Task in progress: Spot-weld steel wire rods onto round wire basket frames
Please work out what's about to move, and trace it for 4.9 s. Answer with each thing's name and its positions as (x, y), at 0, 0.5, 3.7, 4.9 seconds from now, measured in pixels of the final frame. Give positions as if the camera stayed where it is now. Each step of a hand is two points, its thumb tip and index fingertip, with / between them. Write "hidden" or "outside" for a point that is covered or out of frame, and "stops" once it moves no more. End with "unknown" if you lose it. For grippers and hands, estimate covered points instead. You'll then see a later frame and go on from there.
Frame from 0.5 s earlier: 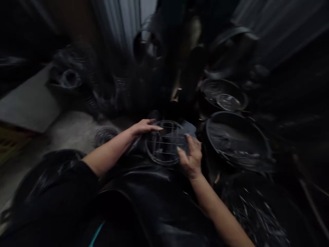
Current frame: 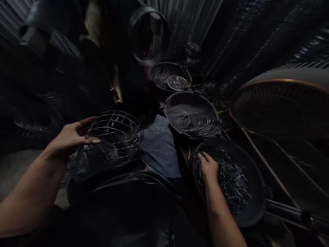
round wire basket frame: (116, 137) (130, 144) (113, 123) (114, 111)
bunch of short steel rods: hidden hidden (146, 124) (115, 121)
left hand: (103, 140)/(98, 119) (122, 146)/(115, 126) (104, 124)/(94, 106) (116, 124)/(103, 101)
right hand: (198, 152)/(197, 152) (195, 157)/(197, 155) (152, 124)/(148, 119) (119, 119)/(115, 119)

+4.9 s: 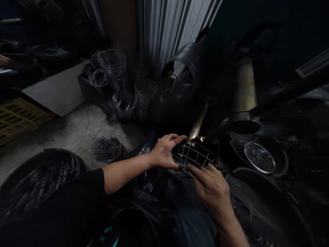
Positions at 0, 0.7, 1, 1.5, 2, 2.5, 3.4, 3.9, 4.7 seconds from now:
round wire basket frame: (193, 158) (197, 148) (197, 142) (195, 139) (195, 140) (183, 159) (189, 160) (192, 155) (196, 147)
bunch of short steel rods: (188, 169) (193, 172) (194, 172) (197, 174) (190, 179) (175, 180) (185, 173) (187, 167) hidden
left hand: (186, 171)/(187, 137) (190, 155)/(191, 126) (190, 149)/(192, 121) (184, 153)/(177, 118) (180, 150)/(177, 131) (168, 166)/(171, 137) (178, 170)/(180, 139) (181, 164)/(182, 134) (184, 157)/(186, 130)
right hand: (194, 172)/(188, 166) (199, 155)/(193, 151) (202, 151)/(199, 144) (198, 178)/(200, 162) (185, 189)/(183, 178) (180, 185)/(174, 181) (195, 176)/(188, 170) (196, 170)/(190, 163) (197, 158)/(193, 154)

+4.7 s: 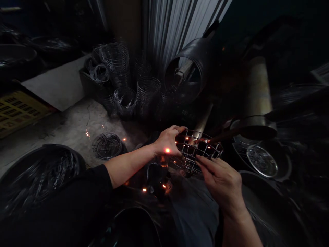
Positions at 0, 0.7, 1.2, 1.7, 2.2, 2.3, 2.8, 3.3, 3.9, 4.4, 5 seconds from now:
round wire basket frame: (199, 150) (200, 145) (199, 142) (197, 140) (196, 143) (197, 142) (195, 147) (180, 169) (196, 158) (197, 151) (197, 141)
bunch of short steel rods: hidden hidden (211, 162) (202, 183) (191, 185) (193, 186) (190, 196) (177, 181) hidden hidden (213, 159)
left hand: (187, 159)/(189, 131) (189, 153)/(189, 126) (191, 149)/(188, 122) (183, 154)/(177, 120) (185, 154)/(180, 132) (185, 155)/(180, 131) (180, 156)/(178, 133) (171, 173)/(173, 141) (184, 164)/(185, 134) (185, 160)/(184, 129) (190, 147)/(186, 120)
right hand: (201, 161)/(196, 157) (205, 152)/(199, 149) (214, 167)/(216, 156) (197, 183)/(201, 168) (181, 197)/(182, 184) (182, 198)/(183, 185) (183, 211)/(180, 197) (181, 180)/(176, 174) (200, 171)/(193, 166) (201, 160)/(196, 156) (217, 159)/(220, 149)

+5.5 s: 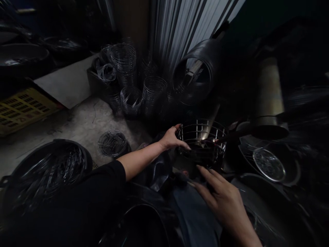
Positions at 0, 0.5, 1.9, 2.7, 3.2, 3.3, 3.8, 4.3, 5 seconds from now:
round wire basket frame: (202, 142) (195, 163) (207, 146) (197, 155) (199, 161) (201, 160) (208, 157) stops
bunch of short steel rods: (192, 183) hidden hidden (184, 178) hidden hidden hidden hidden hidden
left hand: (190, 150)/(184, 126) (191, 172)/(193, 139) (207, 148)/(207, 123) (184, 163)/(189, 131) (193, 173)/(198, 139) (195, 170)/(201, 137) (202, 168)/(206, 136) (201, 165)/(205, 134) (199, 167)/(204, 137)
right hand: (198, 182)/(197, 168) (193, 175)/(188, 164) (223, 156)/(222, 145) (195, 186)/(188, 177) (199, 175)/(192, 167) (202, 173)/(194, 166) (206, 168)/(199, 164) (207, 168)/(200, 162) (206, 170)/(200, 165)

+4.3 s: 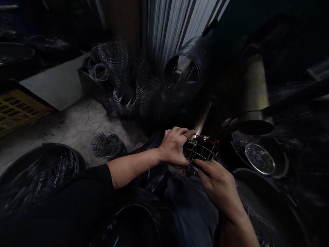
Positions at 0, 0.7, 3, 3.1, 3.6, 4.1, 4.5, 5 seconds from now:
round wire basket frame: (198, 154) (197, 157) (196, 137) (197, 139) (184, 163) (193, 161) (199, 153) (200, 150)
bunch of short steel rods: hidden hidden hidden (195, 173) (177, 176) hidden hidden hidden
left hand: (193, 163)/(197, 132) (191, 166)/(195, 135) (185, 147)/(182, 118) (183, 147)/(179, 124) (179, 172)/(184, 139) (189, 171)/(194, 140) (192, 161)/(197, 132) (192, 158)/(199, 129)
right hand: (198, 166)/(192, 161) (198, 168)/(192, 163) (197, 171)/(203, 158) (192, 173)/(196, 160) (180, 174)/(176, 171) (191, 173)/(187, 164) (199, 164)/(193, 159) (200, 159)/(195, 155)

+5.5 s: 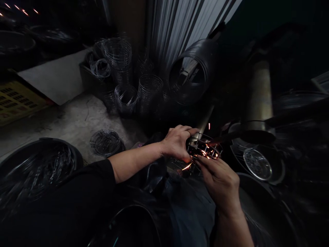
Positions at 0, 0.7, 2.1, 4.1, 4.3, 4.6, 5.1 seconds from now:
round wire basket frame: (202, 151) (201, 146) (159, 164) (169, 198) (168, 195) stops
curved steel wire rods: hidden hidden hidden hidden outside outside (261, 242)
left hand: (194, 160)/(200, 132) (200, 147)/(203, 122) (152, 142)/(160, 144) unknown
right hand: (201, 161)/(196, 158) (216, 159)/(223, 149) unknown

